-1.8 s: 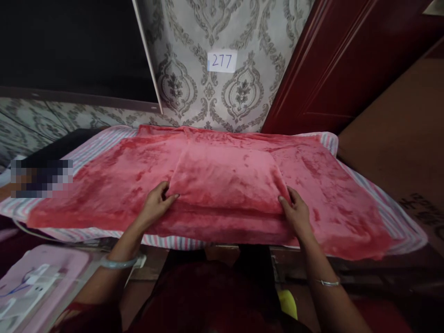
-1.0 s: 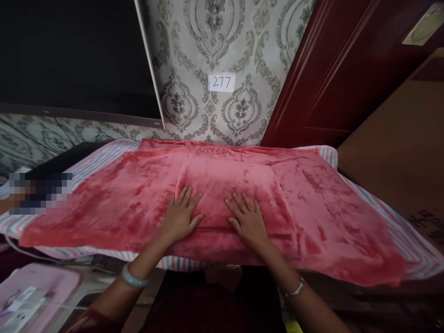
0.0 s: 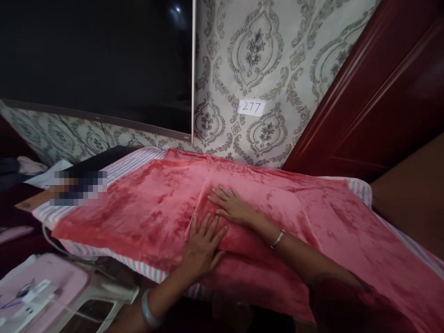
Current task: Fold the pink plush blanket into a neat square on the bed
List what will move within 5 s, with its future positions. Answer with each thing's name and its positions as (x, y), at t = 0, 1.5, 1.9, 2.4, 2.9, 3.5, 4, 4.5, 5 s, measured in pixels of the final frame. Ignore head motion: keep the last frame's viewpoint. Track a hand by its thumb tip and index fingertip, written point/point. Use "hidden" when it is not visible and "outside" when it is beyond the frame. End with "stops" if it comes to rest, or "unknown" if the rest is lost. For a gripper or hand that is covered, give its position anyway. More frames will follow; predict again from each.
left hand: (223, 249)/(227, 227) (250, 262)/(260, 238) (249, 265)/(260, 242) (249, 259)/(259, 239) (296, 280)/(300, 251) (288, 288)/(302, 259) (298, 290)/(306, 258) (234, 214)/(231, 196) (233, 216)/(231, 199)
right hand: (214, 212)/(207, 197) (238, 212)/(231, 198) (235, 191)/(232, 181) (235, 188)/(234, 178) (270, 204)/(263, 193) (263, 195)/(261, 186) (267, 193)/(267, 183) (273, 222)/(274, 208) (274, 224)/(274, 210)

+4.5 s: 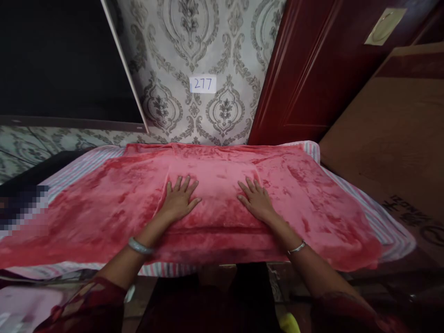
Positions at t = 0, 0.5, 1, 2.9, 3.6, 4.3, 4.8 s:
folded pink plush blanket: (214, 196) (214, 196) (214, 196) (218, 206) (214, 210) stops
left hand: (199, 197)/(196, 182) (199, 200)/(197, 184) (182, 203)/(179, 189) unknown
right hand: (237, 196)/(238, 183) (238, 197)/(239, 185) (246, 206)/(245, 193) (261, 158)/(259, 163) (238, 168)/(240, 160) (234, 178)/(235, 172) (234, 174)/(234, 167)

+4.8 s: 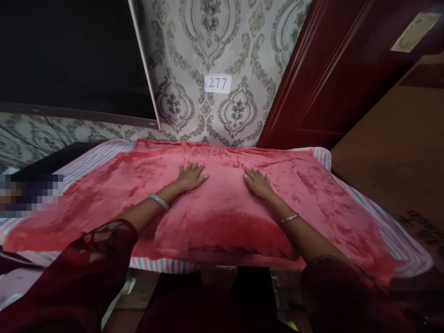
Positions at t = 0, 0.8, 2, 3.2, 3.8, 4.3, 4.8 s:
left hand: (207, 175)/(204, 165) (240, 229)/(246, 211) (230, 250)/(244, 232) (210, 249)/(222, 228) (208, 249)/(222, 228) (208, 238)/(220, 225) (256, 204)/(262, 196)
right hand: (243, 175)/(243, 168) (225, 184)/(219, 175) (214, 186)/(208, 174) (188, 202)/(179, 189) (185, 179)/(181, 172) (212, 203)/(204, 190) (233, 222)/(224, 209)

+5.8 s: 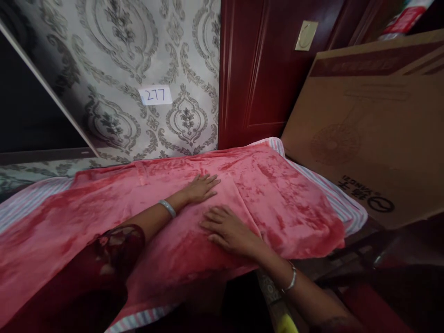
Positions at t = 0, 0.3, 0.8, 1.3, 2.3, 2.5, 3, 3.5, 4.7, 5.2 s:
left hand: (217, 194)/(221, 183) (231, 212)/(240, 202) (233, 187)/(235, 182) (233, 185)/(236, 178) (203, 200)/(209, 187) (203, 201)/(209, 188) (197, 212)/(208, 200) (170, 212)/(177, 195) (161, 234)/(172, 216) (162, 209)/(171, 197)
right hand: (207, 238)/(198, 227) (225, 240)/(216, 227) (225, 241)/(216, 227) (227, 240)/(217, 227) (195, 250)/(184, 236) (195, 249)/(184, 235) (182, 254)/(170, 242) (157, 276)/(143, 257) (128, 331)/(103, 312) (126, 332)/(105, 308)

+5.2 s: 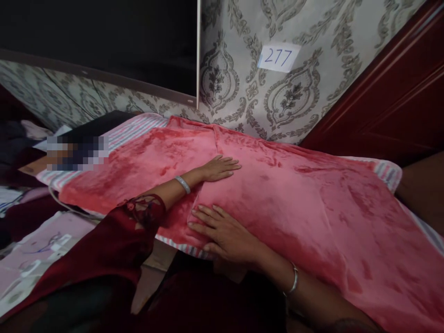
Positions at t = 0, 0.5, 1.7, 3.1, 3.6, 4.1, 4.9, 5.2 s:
left hand: (233, 174)/(240, 168) (224, 165)/(229, 162) (209, 194)/(205, 193) (208, 191)/(203, 191) (208, 186)/(204, 184) (211, 190)/(205, 182) (208, 188)/(204, 180) (213, 187)/(215, 183)
right hand: (200, 252)/(187, 226) (205, 245)/(190, 223) (212, 187)/(208, 188) (217, 224)/(205, 221) (221, 192)/(215, 181) (216, 191)/(213, 189) (218, 184)/(217, 186) (219, 183)/(217, 185)

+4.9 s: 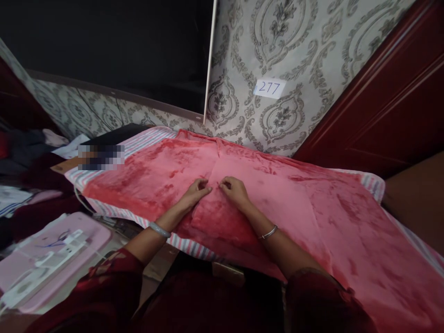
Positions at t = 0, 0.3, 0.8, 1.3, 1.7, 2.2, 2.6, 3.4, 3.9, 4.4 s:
folded pink plush blanket: (257, 211) (257, 211) (257, 211) (257, 211) (257, 211) (257, 211) (257, 211) (253, 209) (273, 184) (276, 186)
left hand: (212, 188)/(208, 182) (216, 189)/(217, 186) (212, 185)/(213, 187) (209, 185)/(210, 188) (203, 180)/(205, 183) (168, 187)/(167, 178) (223, 213)/(225, 195) unknown
right hand: (221, 186)/(219, 188) (221, 185)/(219, 187) (217, 189)/(216, 189) (214, 193)/(212, 193) (216, 193)/(213, 195) (225, 185)/(220, 181) (265, 207)/(264, 194) (298, 194)/(295, 193) (318, 168)/(319, 166) (321, 203)/(318, 199)

